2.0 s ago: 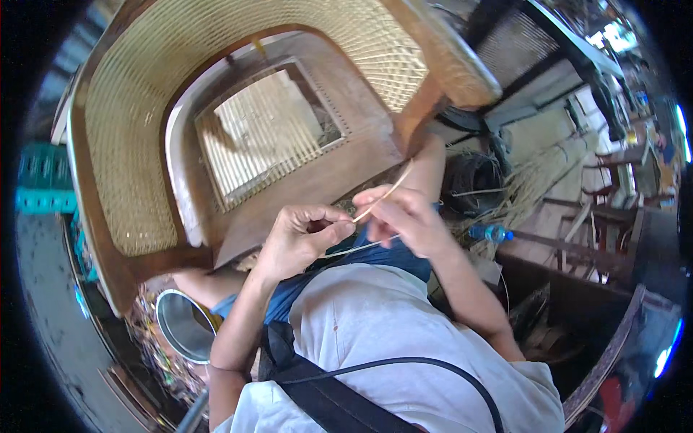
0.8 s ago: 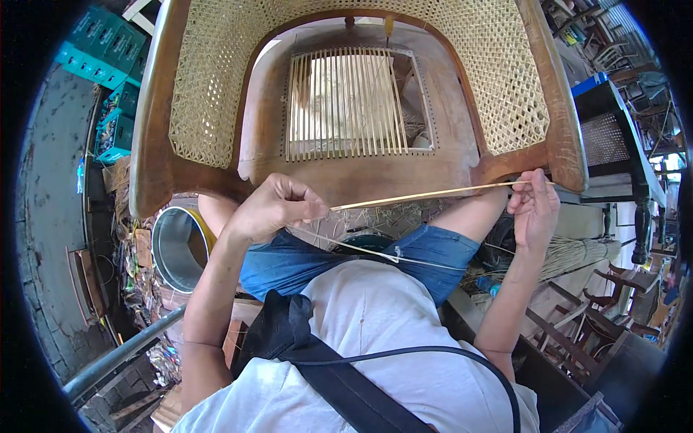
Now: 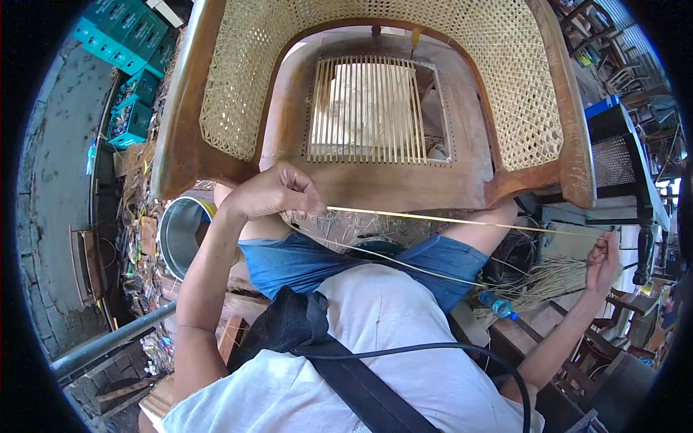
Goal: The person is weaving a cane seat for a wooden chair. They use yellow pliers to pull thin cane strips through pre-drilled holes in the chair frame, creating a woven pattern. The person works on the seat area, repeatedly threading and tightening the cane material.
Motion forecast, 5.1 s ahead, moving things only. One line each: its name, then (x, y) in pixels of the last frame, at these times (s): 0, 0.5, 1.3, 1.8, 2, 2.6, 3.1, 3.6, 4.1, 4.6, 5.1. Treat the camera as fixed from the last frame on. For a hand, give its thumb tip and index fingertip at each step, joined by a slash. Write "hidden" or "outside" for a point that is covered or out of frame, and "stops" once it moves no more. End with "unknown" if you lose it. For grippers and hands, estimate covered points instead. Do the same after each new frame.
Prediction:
thin cane strip: (444, 220) (451, 215) (563, 274) (428, 237) (410, 230) hidden hidden hidden hidden hidden hidden
left hand: (320, 205)/(319, 210) (314, 203)/(310, 211) (546, 289)/(566, 223) (416, 227)/(422, 219) (406, 216)/(405, 202) (385, 202)/(385, 180) (387, 204)/(386, 179) (390, 196)/(392, 176) (409, 175)/(415, 159) (416, 173)/(423, 162) (405, 172)/(411, 152)
right hand: (613, 236)/(604, 234) (646, 239)/(642, 234) (624, 267)/(625, 257) (431, 248)/(430, 240) (418, 239)/(418, 236) (415, 186)/(408, 185) (424, 177)/(416, 174) stops

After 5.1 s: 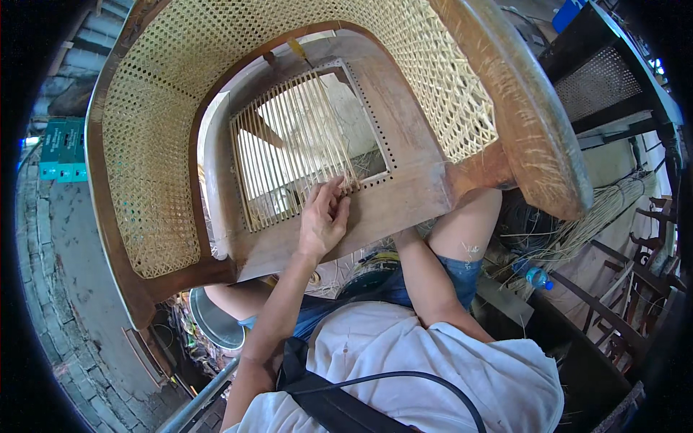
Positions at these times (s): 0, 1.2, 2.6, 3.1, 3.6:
left hand: (346, 201)/(342, 177) (332, 215)/(333, 200) (342, 207)/(344, 193) stops

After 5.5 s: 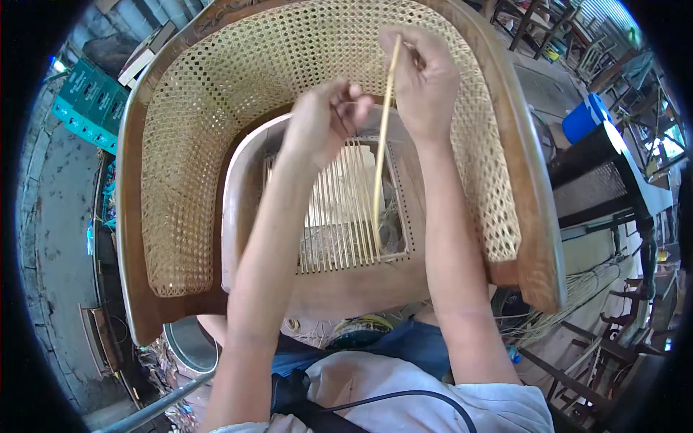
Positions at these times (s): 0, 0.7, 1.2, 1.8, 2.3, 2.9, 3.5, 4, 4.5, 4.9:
thin cane strip: (382, 141) (379, 155) (378, 163) (371, 165) (355, 166) (386, 166) (370, 182) (398, 190) (429, 189) (436, 198)
left hand: (335, 76)/(352, 79) (350, 336)/(359, 337) (347, 347)/(353, 349) (346, 346)/(354, 348) (345, 345)/(352, 347) (346, 345)/(353, 346) (347, 343)/(354, 345) (346, 345)/(353, 345) (345, 343)/(355, 337) (344, 340)/(352, 335)
right hand: (386, 38)/(384, 36) (375, 109)/(376, 110) (368, 115)/(369, 115) (366, 117)/(367, 119) (366, 128)/(363, 129) (366, 120)/(369, 124) (367, 142)/(366, 140) (348, 163)/(349, 163) (379, 192)/(379, 181) (404, 175)/(393, 172)

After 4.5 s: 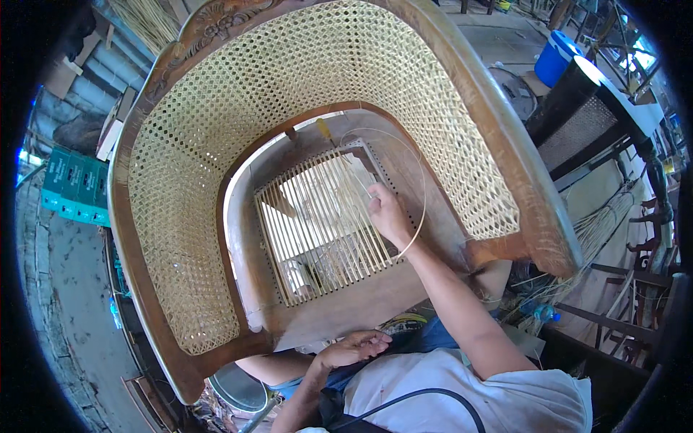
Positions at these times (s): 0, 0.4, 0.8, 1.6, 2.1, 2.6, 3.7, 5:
thin cane strip: (421, 179) (429, 189) (412, 179) (362, 180) (379, 185) (391, 188) (311, 188) (316, 188)
left hand: (381, 350)/(389, 341) (379, 348)/(386, 340) (373, 349)/(381, 337) (343, 320)/(346, 314) (340, 319)/(345, 314) stops
right hand: (373, 197)/(370, 186) (389, 177)/(379, 177) (359, 161)/(358, 161) (347, 168)/(339, 164) (344, 167)/(340, 158) (343, 166)/(340, 159) (340, 158)/(334, 158) (340, 160)/(342, 150)

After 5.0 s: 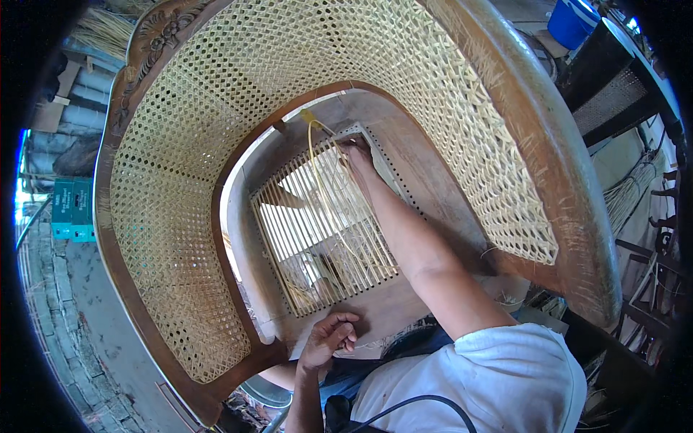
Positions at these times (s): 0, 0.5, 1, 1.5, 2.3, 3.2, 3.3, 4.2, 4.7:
thin cane strip: (317, 179) (431, 172) (440, 141) (446, 145) (450, 228) (456, 224) (465, 217) (441, 137) (453, 139)
left hand: (348, 326)/(356, 320) (351, 321)/(359, 316) (351, 321)/(359, 315) (353, 322)/(361, 316) (341, 186)/(355, 183) (394, 239)/(397, 244) (364, 229)/(372, 230) (337, 277)/(342, 266) (340, 284)/(345, 272)
right hand: (339, 146)/(340, 134) (358, 151)/(362, 137) (344, 132)/(338, 123) (324, 110)/(327, 108) (351, 210)/(351, 206) (417, 243)/(409, 227) (407, 229)/(401, 210) (334, 129)/(338, 127) (338, 127)/(335, 123)

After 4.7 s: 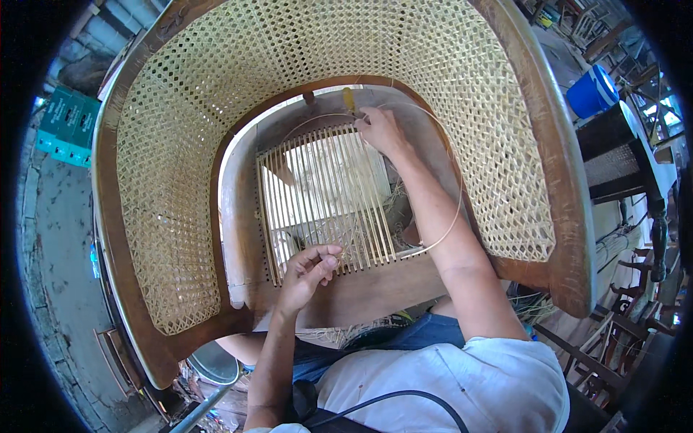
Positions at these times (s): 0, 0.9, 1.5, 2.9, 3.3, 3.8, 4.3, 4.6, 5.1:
thin cane strip: (457, 162) (455, 180) (446, 175) (443, 233) stops
long thin cane strip: hidden hidden hidden hidden hidden hidden (213, 287) (157, 396) outside
left hand: (334, 260)/(340, 250) (336, 119)/(338, 127) (352, 114)/(351, 117) (217, 374)/(229, 367) (309, 321)/(307, 318) (311, 320)/(310, 319) (264, 330)/(264, 323) (189, 415)/(187, 408) unknown
right hand: (365, 117)/(362, 112) (366, 151)/(362, 150) (355, 133)/(347, 132) (474, 214)/(462, 203) (492, 234)/(491, 226) (441, 317)/(446, 312) (426, 344)/(431, 333) (393, 381)/(383, 361) unknown

